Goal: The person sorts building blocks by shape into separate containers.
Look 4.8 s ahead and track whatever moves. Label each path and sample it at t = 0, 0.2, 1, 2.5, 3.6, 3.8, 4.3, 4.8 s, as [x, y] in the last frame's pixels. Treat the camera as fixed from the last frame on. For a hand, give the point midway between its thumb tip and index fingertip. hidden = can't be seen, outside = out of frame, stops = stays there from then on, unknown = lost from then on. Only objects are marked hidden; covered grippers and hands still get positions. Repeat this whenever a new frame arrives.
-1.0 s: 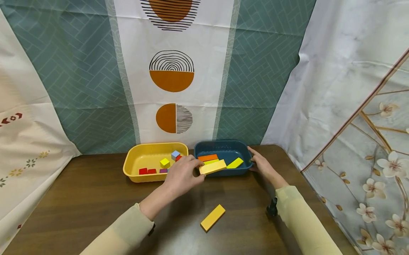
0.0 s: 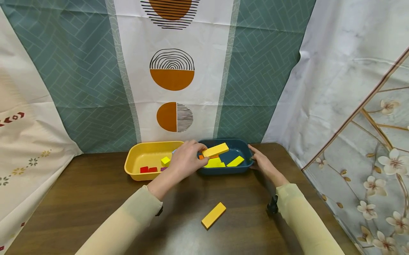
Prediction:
orange-yellow long block: [215, 150] [216, 148] [219, 150] [222, 164] stops
left hand: [205, 156] [206, 154] [209, 155] [214, 155] [214, 152] [214, 153] [217, 157] [219, 164]

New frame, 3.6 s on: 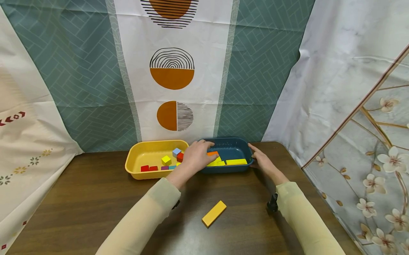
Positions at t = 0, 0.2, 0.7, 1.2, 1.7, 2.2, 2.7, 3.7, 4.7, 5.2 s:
orange-yellow long block: [214, 213] [214, 213] [214, 213] [214, 213] [214, 213] [214, 213] [215, 212] [215, 212] [215, 209] [215, 195]
left hand: [214, 151] [214, 151] [218, 155] [219, 163] [217, 177] [212, 195] [210, 216] [204, 221] [205, 211] [205, 198]

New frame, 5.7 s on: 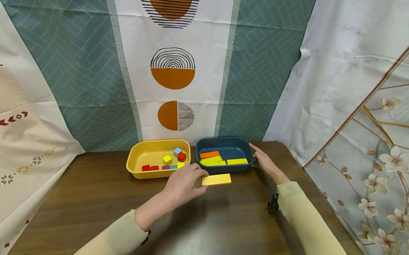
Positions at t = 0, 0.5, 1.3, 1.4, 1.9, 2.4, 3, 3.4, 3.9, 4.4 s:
orange-yellow long block: [217, 180] [218, 168] [218, 149] [218, 148] [216, 145] [218, 147] [218, 149] [220, 148] [220, 157] [216, 154]
left hand: [206, 184] [207, 171] [207, 153] [207, 152] [207, 149] [209, 150] [210, 153] [212, 151] stops

